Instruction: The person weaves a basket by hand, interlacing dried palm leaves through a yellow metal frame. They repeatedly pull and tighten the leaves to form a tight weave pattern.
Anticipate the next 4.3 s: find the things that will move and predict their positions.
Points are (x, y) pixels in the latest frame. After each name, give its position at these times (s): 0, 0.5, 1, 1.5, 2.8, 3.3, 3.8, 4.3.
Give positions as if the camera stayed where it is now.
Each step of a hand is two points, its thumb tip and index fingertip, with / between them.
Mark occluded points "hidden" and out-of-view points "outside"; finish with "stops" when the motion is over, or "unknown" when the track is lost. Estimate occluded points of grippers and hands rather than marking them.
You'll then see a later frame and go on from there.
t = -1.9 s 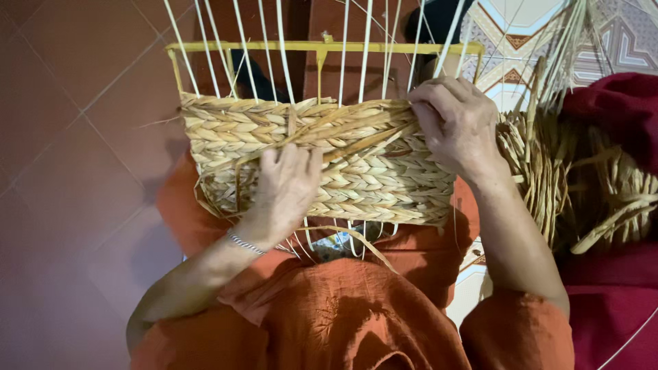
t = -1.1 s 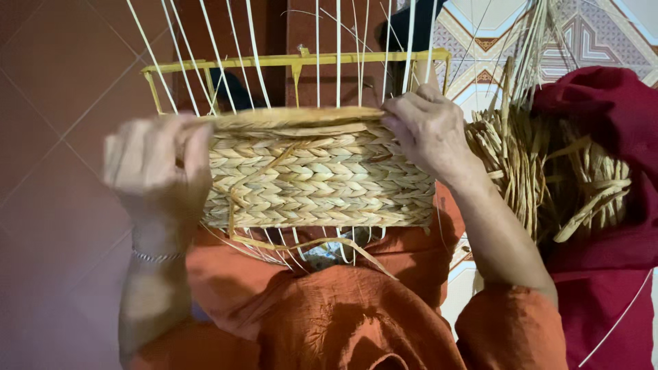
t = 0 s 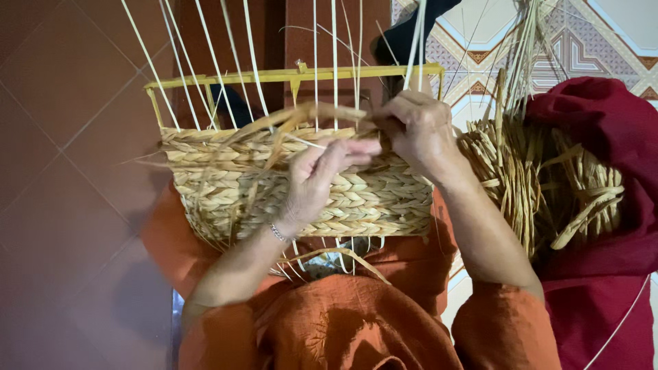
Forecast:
left hand: (342, 144)/(362, 148) (317, 141)/(316, 131) (299, 135)/(310, 125) (346, 119)/(352, 98) (304, 170)/(296, 156) (233, 141)/(224, 133) (167, 169)/(154, 142) (327, 106)/(332, 111)
right hand: (383, 111)/(380, 113) (384, 104)/(388, 108) (371, 125)/(364, 110) (376, 120)/(378, 112) (351, 103)/(345, 95) (352, 116)/(350, 112) (354, 111)/(356, 111) (356, 111)/(366, 116)

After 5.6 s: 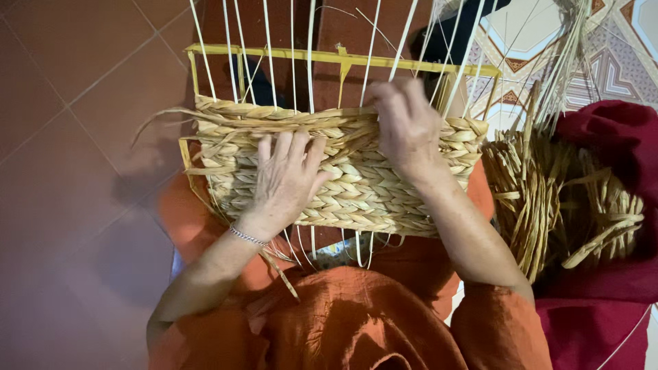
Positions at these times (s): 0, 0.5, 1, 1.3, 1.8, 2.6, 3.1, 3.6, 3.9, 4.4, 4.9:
left hand: (328, 169)/(315, 145) (339, 124)/(338, 118) (339, 88)/(344, 89) (299, 129)/(332, 142) (295, 131)/(291, 118) (261, 122)/(240, 98) (336, 100)/(345, 97) (321, 97)/(327, 95) (298, 111)/(306, 86) (265, 93)/(270, 93) (197, 94)/(205, 95)
right hand: (381, 103)/(385, 89) (375, 112)/(376, 110) (377, 113)/(384, 113) (361, 109)/(364, 105) (363, 102)/(371, 105) (354, 104)/(356, 96) (350, 109)/(358, 104) (369, 126)/(369, 122) (383, 309)/(373, 289) (405, 365)/(382, 348) (399, 228)/(397, 214)

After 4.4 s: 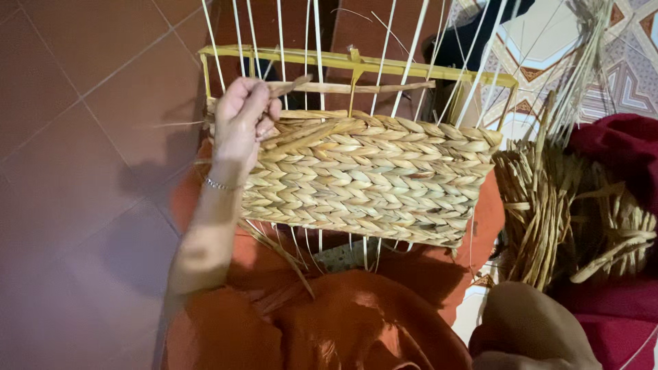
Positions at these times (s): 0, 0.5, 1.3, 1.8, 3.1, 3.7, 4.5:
woven basket on yellow metal frame: (347, 173) (337, 169) (364, 163) (367, 155) (370, 166) stops
left hand: (276, 91)/(280, 91) (207, 90)/(215, 92) (187, 131)/(217, 128) (226, 168)/(218, 160) (338, 93)/(338, 89) (304, 142)/(292, 106) (267, 115)/(273, 103)
right hand: (412, 368)/(389, 351) (407, 231)/(406, 217) (500, 106)/(498, 94) (500, 105)/(497, 95) (357, 111)/(357, 114) (345, 118)/(345, 116) (336, 110)/(336, 107)

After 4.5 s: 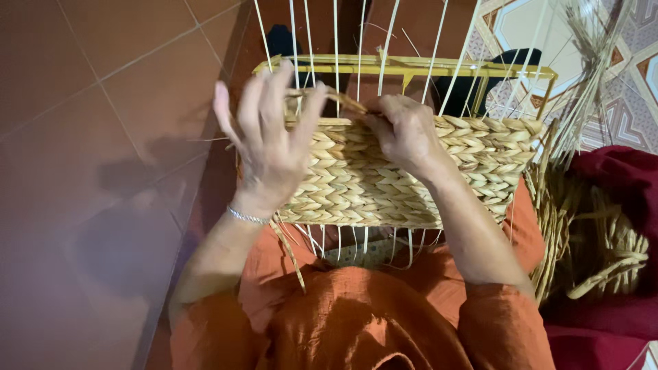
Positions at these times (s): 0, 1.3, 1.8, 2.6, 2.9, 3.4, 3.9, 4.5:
woven basket on yellow metal frame: (393, 170) (404, 172) (382, 163) (375, 158) (378, 163) (392, 170) stops
dried palm leaf strand: hidden hidden hidden hidden hidden (508, 86) (400, 70) (371, 136)
left hand: (309, 114)/(317, 103) (319, 121)/(315, 120) (279, 125)/(283, 124) (275, 118)/(276, 117) (278, 121)/(279, 119) (344, 142)/(348, 135) (390, 151)/(391, 144) (327, 97)/(335, 93)
right hand: (370, 116)/(370, 114) (374, 101)/(368, 107) (560, 134)/(559, 130) (538, 179)/(541, 175) (546, 171)/(553, 165) (514, 161)/(517, 146) (413, 158)/(418, 152) (418, 186)/(422, 183)

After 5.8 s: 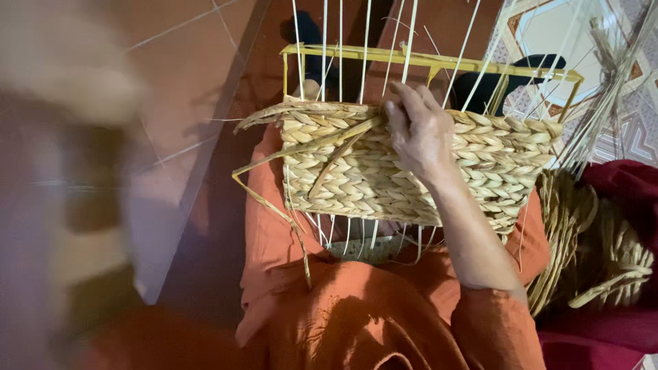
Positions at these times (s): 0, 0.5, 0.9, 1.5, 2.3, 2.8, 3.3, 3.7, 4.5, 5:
dried palm leaf strand: (284, 127) (297, 120) (279, 119) (282, 123) (283, 130) (274, 116) (278, 126) (294, 61) (281, 96) (273, 112)
left hand: (213, 74)/(210, 66) (371, 118)/(369, 116) (354, 139)/(348, 120) (323, 109)/(329, 94) (311, 119)/(338, 118) (312, 122)/(302, 107) (312, 119)/(308, 111) (331, 108)/(330, 104) (270, 110)/(274, 73) (248, 97)/(233, 86)
right hand: (392, 105)/(392, 91) (388, 126)/(392, 127) (385, 96)/(391, 91) (374, 111)/(375, 114) (368, 104)/(363, 103) (376, 92)/(375, 88) (356, 114)/(350, 103) (360, 109)/(363, 111) (344, 112)/(337, 110) (350, 98)/(347, 96)

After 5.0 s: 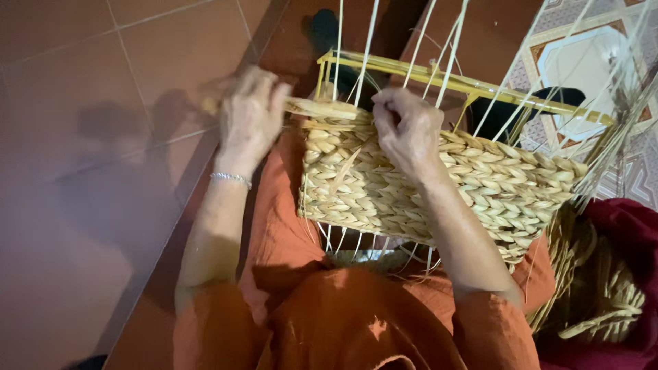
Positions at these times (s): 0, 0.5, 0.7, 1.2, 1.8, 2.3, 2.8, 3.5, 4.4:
woven basket on yellow metal frame: (434, 187) (436, 182) (432, 181) (435, 184) (434, 186) (436, 186) (405, 169) (400, 161) (399, 159)
dried palm leaf strand: (303, 106) (331, 116) (317, 120) (331, 105) (336, 118) (325, 158) (315, 146) (296, 134) (304, 132)
left hand: (280, 88)/(266, 74) (357, 171)/(336, 110) (335, 146)/(329, 135) (326, 90)/(317, 83) (353, 79)/(355, 82) (334, 107)/(324, 67) (300, 103)/(298, 99) (279, 100)/(280, 112) (286, 100)/(287, 109)
right hand: (384, 103)/(381, 101) (380, 98)/(372, 93) (370, 103)/(372, 94) (373, 113)/(367, 104) (381, 104)/(385, 107) (371, 110)/(364, 106) (480, 136)/(478, 126) (541, 217)/(545, 214) (545, 214)/(555, 215)

